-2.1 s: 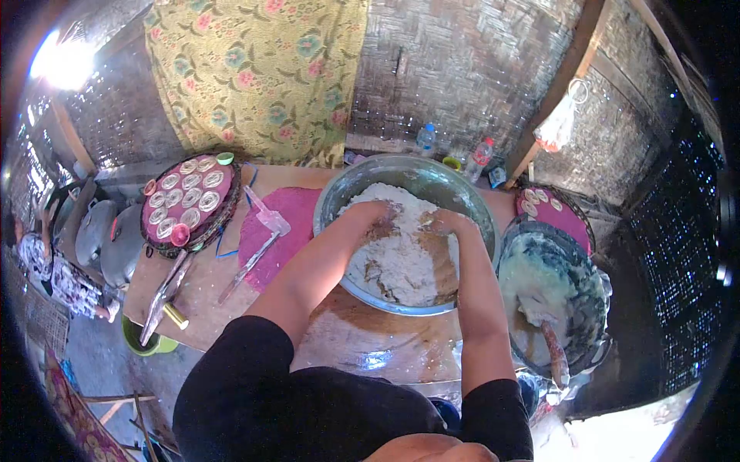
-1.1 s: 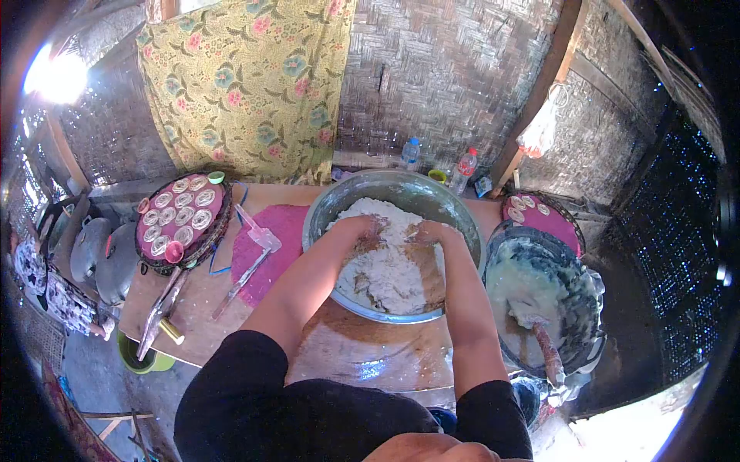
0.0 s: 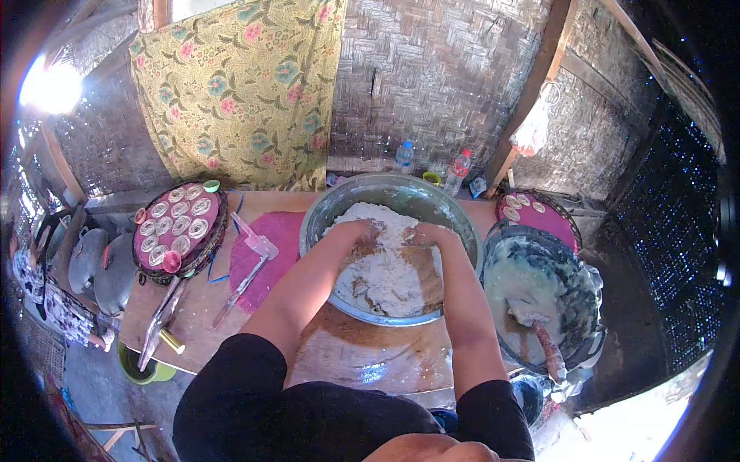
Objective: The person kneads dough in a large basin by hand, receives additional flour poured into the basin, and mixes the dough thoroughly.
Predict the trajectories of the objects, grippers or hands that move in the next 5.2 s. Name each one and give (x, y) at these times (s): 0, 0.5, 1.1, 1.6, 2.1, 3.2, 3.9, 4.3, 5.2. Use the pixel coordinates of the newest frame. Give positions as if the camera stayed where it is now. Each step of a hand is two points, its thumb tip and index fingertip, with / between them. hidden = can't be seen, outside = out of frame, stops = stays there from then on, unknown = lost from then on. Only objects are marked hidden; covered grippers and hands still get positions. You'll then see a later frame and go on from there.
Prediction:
left hand: (374, 251)/(380, 232) (376, 250)/(380, 230) (379, 261)/(387, 231) (377, 254)/(380, 243) (381, 242)/(385, 232) (370, 262)/(371, 254) (382, 267)/(386, 250) (380, 259)/(383, 244) (366, 253)/(371, 238)
right hand: (411, 243)/(409, 239) (413, 246)/(419, 243) (396, 252)/(403, 246) (394, 249)/(394, 245) (396, 244)/(395, 240) (389, 260)/(390, 251) (400, 263)/(399, 253) (396, 252)/(400, 239) (387, 243)/(391, 236)

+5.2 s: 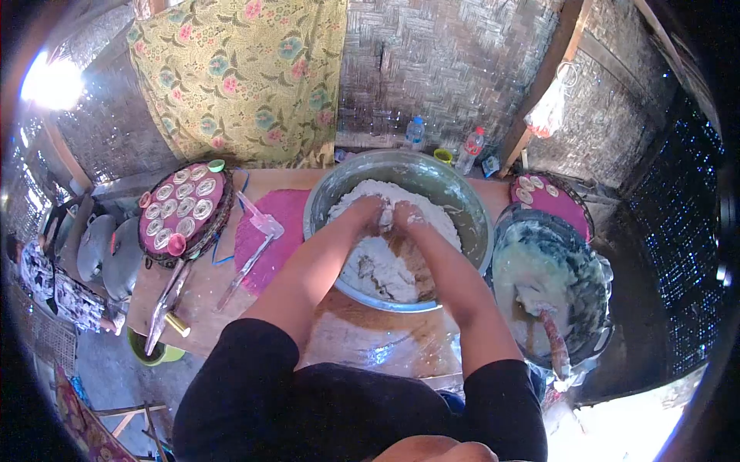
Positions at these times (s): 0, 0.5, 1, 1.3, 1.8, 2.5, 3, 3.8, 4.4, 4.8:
left hand: (373, 232)/(378, 217) (399, 257)/(405, 235) (401, 231)/(400, 218) (373, 256)/(377, 243) (374, 232)/(383, 211) (410, 245)/(415, 224) (368, 254)/(377, 238) (374, 242)/(379, 228) (406, 257)/(407, 239) (367, 273)/(389, 247)
right hand: (394, 223)/(399, 215) (420, 237)/(424, 232) (416, 239)/(424, 225) (400, 253)/(401, 244) (396, 230)/(401, 221) (421, 245)/(428, 232) (398, 259)/(405, 251) (409, 247)/(411, 242) (416, 249)/(422, 240) (401, 265)/(407, 248)

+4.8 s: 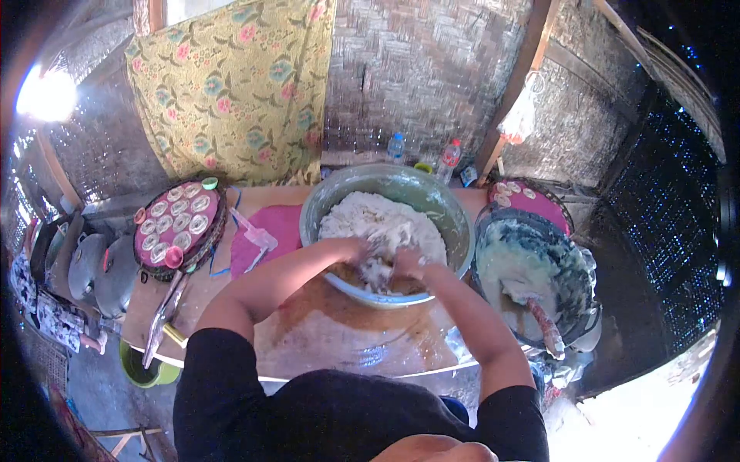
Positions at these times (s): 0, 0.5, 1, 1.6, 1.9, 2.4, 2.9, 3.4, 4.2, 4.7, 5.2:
left hand: (360, 276)/(378, 252) (362, 251)/(367, 232) (367, 240)/(376, 227) (377, 230)/(383, 220) (364, 242)/(369, 230) (375, 237)/(378, 220) stops
right hand: (391, 268)/(395, 252) (383, 254)/(391, 239) (393, 239)/(401, 227) (397, 237)/(403, 228) (385, 245)/(389, 237) (390, 234)/(396, 223) (396, 244)/(400, 238) stops

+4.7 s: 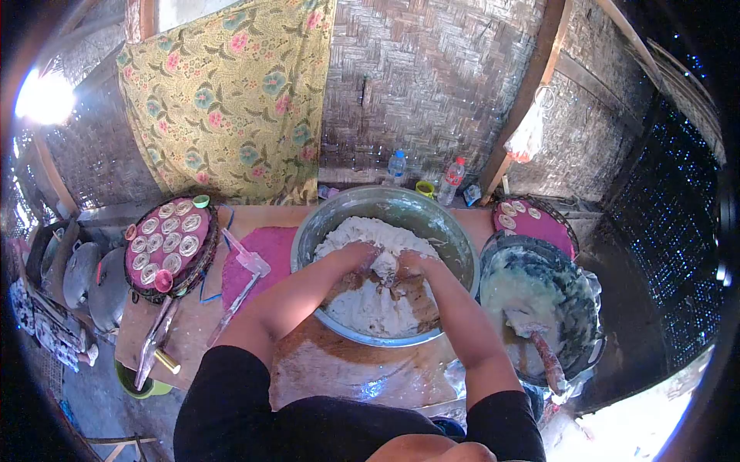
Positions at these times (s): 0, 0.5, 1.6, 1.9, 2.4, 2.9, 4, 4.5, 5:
floury dough: (378, 276) (378, 276) (378, 276) (379, 275) (377, 274) (377, 278) (355, 320) (356, 330) (342, 335)
large metal basin: (385, 266) (385, 266) (385, 266) (385, 266) (385, 266) (383, 275) (359, 315) (360, 323) (347, 327)
left hand: (369, 268)/(380, 252) (370, 272)/(381, 252) (369, 279)/(381, 254) (372, 275)/(379, 255) (371, 272)/(380, 254) (359, 307)/(367, 288) (334, 355)/(332, 338) (350, 351)/(348, 333) (343, 339)/(345, 315)
right hand: (395, 277)/(402, 267) (394, 279)/(400, 269) (393, 275)/(398, 268) (394, 275)/(400, 269) (394, 278)/(400, 266) (394, 308)/(392, 300) (356, 350)/(355, 329) (381, 356)/(390, 345) (378, 367)/(393, 364)

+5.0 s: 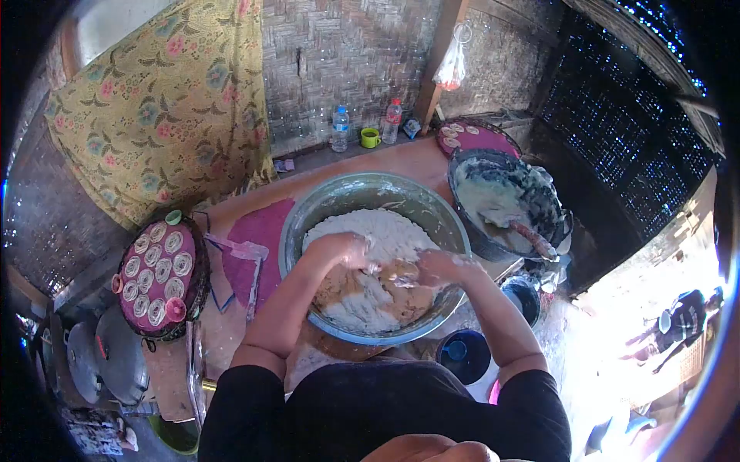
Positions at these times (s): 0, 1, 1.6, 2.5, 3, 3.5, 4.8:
left hand: (380, 267)/(367, 250) (360, 215)/(361, 212) (362, 218)/(375, 212) (380, 232)/(395, 227) (378, 228)/(397, 224) (352, 231)/(376, 226) (360, 228)/(377, 223)
right hand: (412, 281)/(420, 275) (404, 238)/(396, 238) (439, 225)/(423, 220) (437, 239)/(424, 228) (441, 243)/(427, 228) (440, 238)/(426, 220) (433, 239)/(421, 225)

